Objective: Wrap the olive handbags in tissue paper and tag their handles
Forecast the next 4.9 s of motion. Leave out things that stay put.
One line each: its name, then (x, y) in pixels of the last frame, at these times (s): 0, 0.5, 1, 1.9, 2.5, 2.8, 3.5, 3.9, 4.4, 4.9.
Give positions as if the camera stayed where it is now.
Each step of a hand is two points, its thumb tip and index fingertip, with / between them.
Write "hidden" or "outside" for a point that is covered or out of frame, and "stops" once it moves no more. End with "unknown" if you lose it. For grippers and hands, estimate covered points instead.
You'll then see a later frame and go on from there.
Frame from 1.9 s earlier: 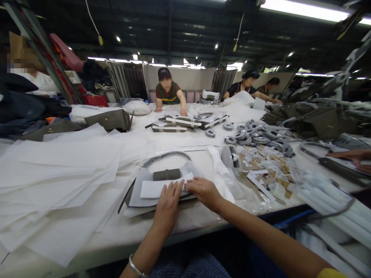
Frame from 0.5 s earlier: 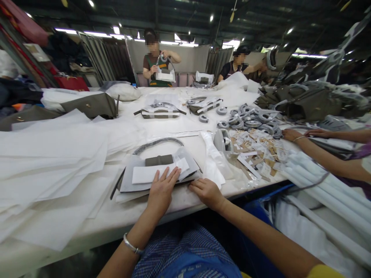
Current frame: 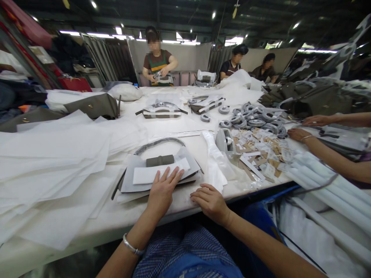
narrow white tissue strip: (184, 164) (185, 177) (190, 193) (187, 172) stops
left hand: (167, 185)/(183, 170) (168, 185)/(183, 171) (170, 188)/(186, 175) stops
right hand: (196, 199)/(191, 200) (191, 193)/(184, 194) (194, 202)/(187, 204) (185, 173)/(185, 175) (184, 172)/(186, 172) (227, 147)/(225, 145) (236, 136)/(234, 139) (244, 160)/(241, 165) (244, 165)/(242, 169) (234, 190)/(233, 190)

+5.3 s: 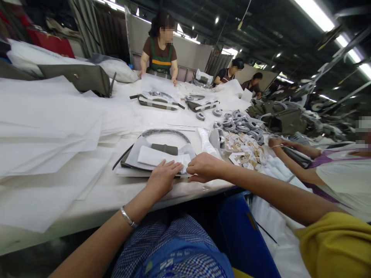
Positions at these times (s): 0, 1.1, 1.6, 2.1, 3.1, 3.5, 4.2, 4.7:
narrow white tissue strip: (184, 160) (184, 160) (184, 160) (184, 160) (184, 160) (184, 160) (184, 160) (188, 150)
left hand: (170, 176)/(184, 166) (184, 175)/(183, 166) (184, 177)/(183, 166) (184, 177)/(183, 167) (184, 175)/(183, 164) (182, 176)/(187, 166) (177, 174)/(187, 169) (147, 167)/(158, 156)
right hand: (190, 180)/(193, 176) (185, 174)/(188, 169) (186, 166)/(186, 166) unknown

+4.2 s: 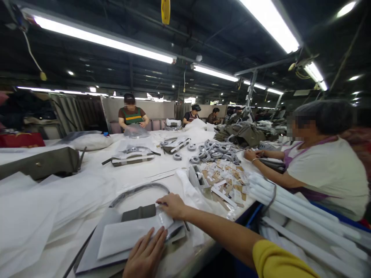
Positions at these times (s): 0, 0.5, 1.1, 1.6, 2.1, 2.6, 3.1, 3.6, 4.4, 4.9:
olive handbag wrapped in white tissue: (133, 229) (141, 222) (135, 225) (127, 219) (126, 219) (126, 222) (121, 216) (123, 206) (157, 235) (154, 237)
narrow white tissue strip: (165, 220) (164, 206) (162, 202) (148, 194) (150, 195) (146, 197) (140, 194) (136, 186) (186, 232) (185, 239)
narrow white tissue strip: hidden hidden hidden (187, 206) (191, 211) (171, 231) (157, 238) (148, 224) (149, 204) (143, 206)
left hand: (156, 249)/(167, 234) (112, 259)/(126, 234) (125, 268)/(125, 241) (109, 265)/(106, 242) (109, 266)/(107, 243) (108, 266)/(104, 243) (102, 266)/(96, 245) (105, 249)/(95, 231) (136, 272)/(150, 253) (137, 273)/(150, 253)
right hand: (157, 212)/(155, 206) (173, 224)/(162, 220) (153, 244)/(158, 237) (189, 202)/(182, 198) (184, 192)/(184, 194) (170, 257)/(167, 248) (146, 221)/(141, 212) outside/(136, 258) (157, 207)/(153, 199) (143, 196)/(145, 197)

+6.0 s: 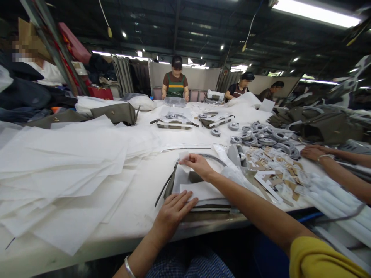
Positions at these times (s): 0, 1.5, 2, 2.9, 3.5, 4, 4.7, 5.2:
narrow white tissue strip: (183, 163) (185, 182) (184, 188) (185, 237) (185, 167) (180, 167) (181, 163) (182, 173)
left hand: (187, 208)/(197, 199) (182, 207)/(190, 195) (184, 208)/(191, 196) (184, 206)/(192, 192) (183, 204)/(190, 191) unknown
right hand: (181, 161)/(182, 162) (190, 176)/(188, 176) (194, 196)/(186, 190) (187, 263)/(189, 263) (188, 165)/(190, 162) (182, 162)/(183, 163) (180, 153)/(180, 157) (182, 167)/(179, 167)

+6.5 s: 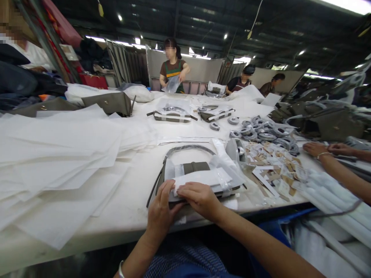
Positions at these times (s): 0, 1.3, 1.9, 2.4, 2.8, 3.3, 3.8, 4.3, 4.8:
narrow white tissue strip: (179, 179) (179, 176) (179, 185) (177, 216) (180, 222) (179, 196) (179, 190) stops
left hand: (182, 200)/(174, 182) (178, 202)/(184, 190) (177, 204)/(183, 191) (177, 205)/(185, 191) (174, 202)/(186, 191) (176, 203)/(183, 195) (174, 204)/(179, 194) stops
right hand: (183, 194)/(176, 194) (186, 178)/(183, 172) (191, 203)/(184, 196) (186, 222)/(179, 220) (185, 234)/(178, 234) (184, 198)/(181, 199) (180, 191)/(183, 191) (180, 187)/(182, 187) (249, 153)/(248, 157)

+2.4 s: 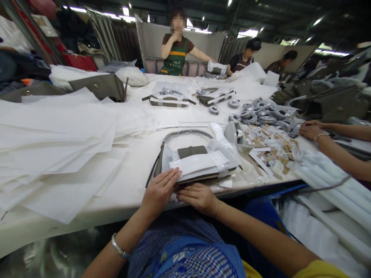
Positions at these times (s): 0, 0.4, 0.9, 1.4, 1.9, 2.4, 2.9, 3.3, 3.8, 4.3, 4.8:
narrow white tissue strip: (175, 195) (178, 199) (177, 177) (177, 172) stops
left hand: (175, 185)/(182, 172) (172, 183)/(183, 172) (174, 183)/(181, 176) (172, 184)/(176, 175) stops
right hand: (183, 199)/(177, 197) (182, 209)/(176, 209) (180, 178)/(177, 179) (177, 173)/(180, 173) (177, 169)/(180, 169) (247, 135)/(246, 139) (246, 130)/(242, 133) (259, 150)/(255, 153) (255, 157)/(254, 161) (227, 189)/(228, 191) (179, 192)/(181, 186)

